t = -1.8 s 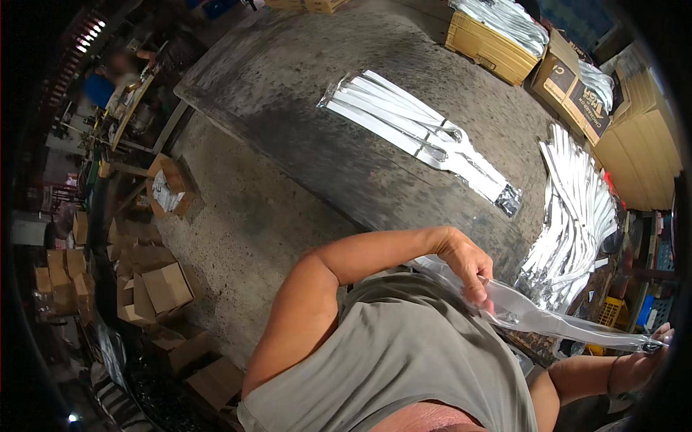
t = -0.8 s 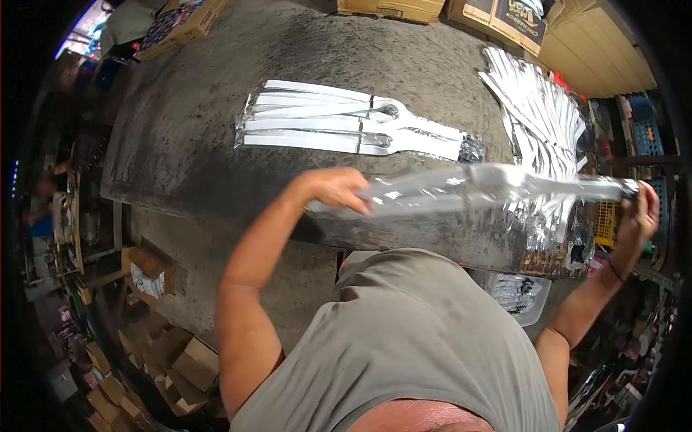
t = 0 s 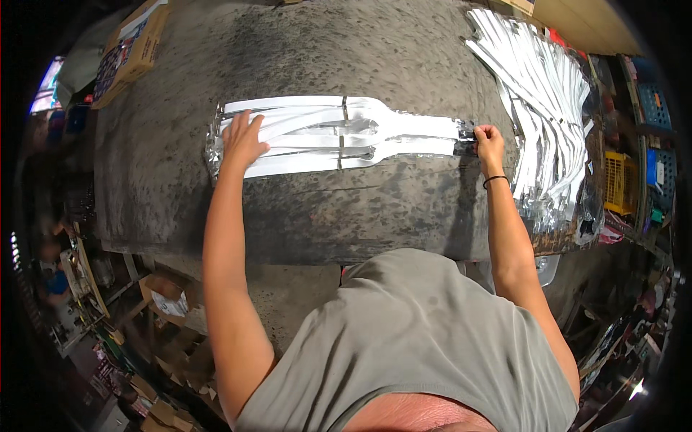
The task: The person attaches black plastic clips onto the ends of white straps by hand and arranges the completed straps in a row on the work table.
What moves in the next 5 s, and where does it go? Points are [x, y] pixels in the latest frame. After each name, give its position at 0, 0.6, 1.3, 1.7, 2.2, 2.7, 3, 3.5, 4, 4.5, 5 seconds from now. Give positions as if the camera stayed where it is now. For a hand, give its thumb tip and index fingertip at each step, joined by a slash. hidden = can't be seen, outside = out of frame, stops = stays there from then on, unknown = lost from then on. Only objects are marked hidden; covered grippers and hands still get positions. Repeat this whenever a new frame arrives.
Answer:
left hand: [266, 151]/[262, 124] [296, 170]/[253, 143] [286, 164]/[247, 134] unknown
right hand: [476, 127]/[476, 130] [448, 152]/[462, 125] [466, 140]/[479, 118] [476, 153]/[479, 154] [461, 223]/[474, 230] [486, 244]/[493, 252] [480, 262]/[481, 266] [467, 304]/[467, 309] [487, 296]/[485, 300] [563, 254]/[561, 252] [571, 228]/[574, 222]

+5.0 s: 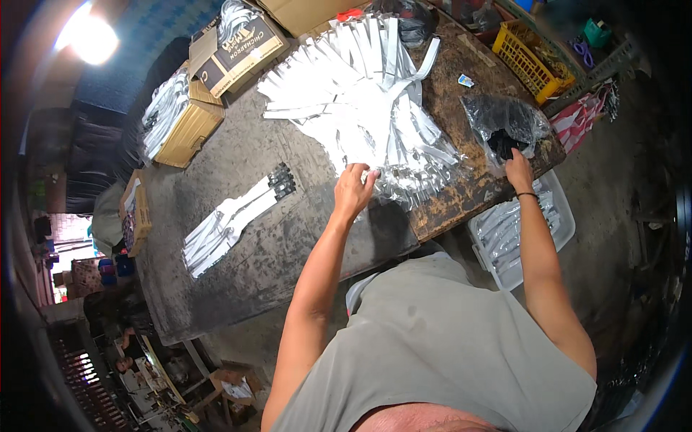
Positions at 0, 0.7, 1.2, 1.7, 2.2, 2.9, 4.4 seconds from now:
white Y-shaped strap in clear wrap: hidden [360, 140] [203, 233] [183, 287] [261, 245] [275, 233] [275, 235]
black plastic clip: hidden [518, 159] [490, 158] [371, 202] [274, 228] [284, 211] [252, 158]
left hand: [374, 173]/[367, 170] [373, 165]/[374, 157] [81, 302]/[79, 278] [166, 261]/[148, 239] [232, 227]/[224, 188] [235, 197]/[238, 181] [257, 187]/[270, 171]
right hand: [508, 159]/[513, 149] [523, 167]/[519, 161] [494, 170]/[492, 161] [382, 183]/[389, 184] [261, 244]/[263, 233] [266, 215]/[278, 211] [237, 173]/[244, 170]

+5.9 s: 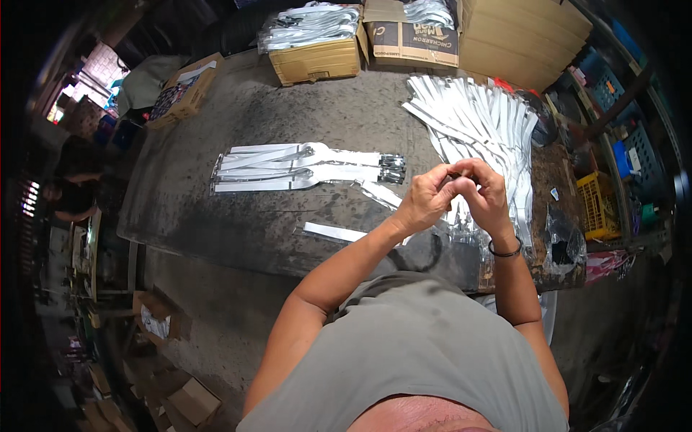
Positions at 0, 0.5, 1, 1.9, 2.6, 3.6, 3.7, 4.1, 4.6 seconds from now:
white Y-shaped strap in clear wrap: [402, 214] [442, 223] [449, 223] [453, 221] [443, 222] [446, 208] [452, 208] [449, 221] [452, 223]
black plastic clip: [458, 176] [452, 191] [458, 176] [460, 181] [458, 189] [465, 183] [471, 180] [464, 162] [458, 159]
left hand: [454, 181]/[458, 172] [447, 195]/[450, 208] [445, 192]/[451, 198] [451, 199]/[449, 180] [449, 201]/[447, 188] [457, 207]/[453, 173] [452, 205]/[441, 162] [450, 195]/[455, 193] [454, 174]/[460, 172]
right hand: [458, 175]/[459, 171] [454, 171]/[452, 192] [455, 178]/[455, 190] [463, 165]/[464, 182] [462, 176]/[461, 193] [471, 166]/[469, 175] [474, 158]/[471, 167] [463, 140]/[461, 150] [459, 148]/[462, 159]

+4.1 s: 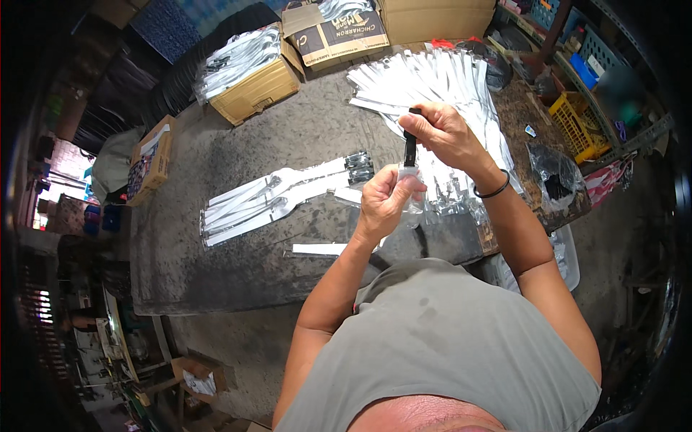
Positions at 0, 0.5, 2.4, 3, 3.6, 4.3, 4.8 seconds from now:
white Y-shaped strap in clear wrap: [407, 211] [406, 213] [414, 200] [286, 208] [296, 214] [273, 213] [273, 213]
black plastic clip: [411, 143] [400, 143] hidden [370, 178] [393, 178] [339, 180] hidden
left hand: [411, 178]/[417, 174] [405, 158]/[413, 152] [326, 276]/[331, 270] [235, 241]/[236, 229] [221, 223]/[217, 217] [197, 305]/[215, 280] [225, 367]/[224, 362]

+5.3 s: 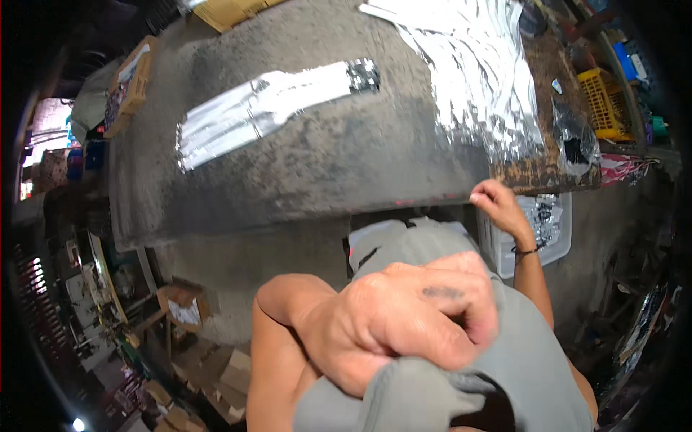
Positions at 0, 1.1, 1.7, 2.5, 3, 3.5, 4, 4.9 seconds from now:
white Y-shaped strap in clear wrap: hidden hidden [490, 70] [503, 16] [495, 63] [461, 123] [442, 100] [443, 105]
black plastic clip: hidden hidden hidden hidden [581, 158] [519, 123] hidden hidden
left hand: [458, 396]/[461, 379] [478, 162]/[480, 157] [479, 108]/[485, 106] outside outside [450, 61]/[433, 48] [427, 23]/[417, 16] [432, 43]/[432, 41]
right hand: [474, 198]/[477, 197] [532, 186]/[532, 187] [577, 172]/[575, 168] [555, 161]/[561, 158] [588, 163]/[587, 155] [509, 121]/[509, 113] [436, 90]/[424, 99] [438, 83]/[429, 95]

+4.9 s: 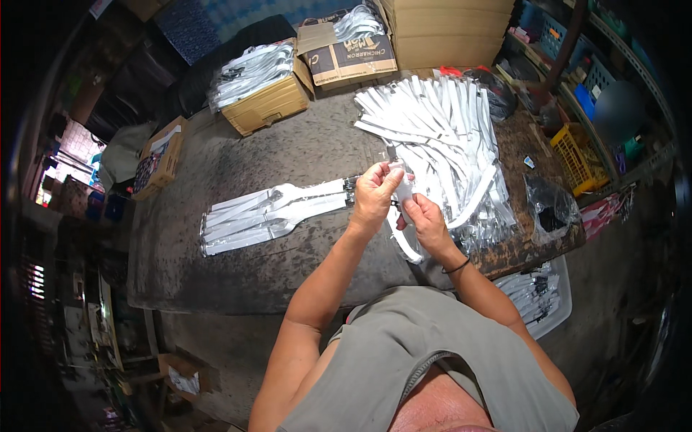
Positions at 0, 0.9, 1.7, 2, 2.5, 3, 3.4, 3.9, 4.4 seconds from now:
white Y-shaped strap in clear wrap: [411, 218] [415, 227] [417, 231] [418, 238] [417, 237] [407, 237] [405, 237] [400, 242] [397, 239]
black plastic clip: hidden [393, 150] [423, 131] [401, 114] [415, 112] [397, 157] [401, 153] [420, 131] [421, 179]
left hand: [398, 170]/[400, 166] [410, 205]/[413, 201] [419, 186]/[426, 181] [423, 201]/[429, 201] [414, 211]/[422, 203] [409, 197]/[415, 196] [404, 193]/[412, 191] [400, 194]/[406, 192] [395, 185]/[396, 177]
right hand: [407, 201]/[401, 211] [411, 161]/[412, 167] [428, 146]/[425, 154] [396, 154]/[398, 147] [402, 148]/[408, 138] [406, 179]/[409, 184] [417, 157]/[412, 174] [437, 154]/[430, 147] [442, 188]/[442, 180]

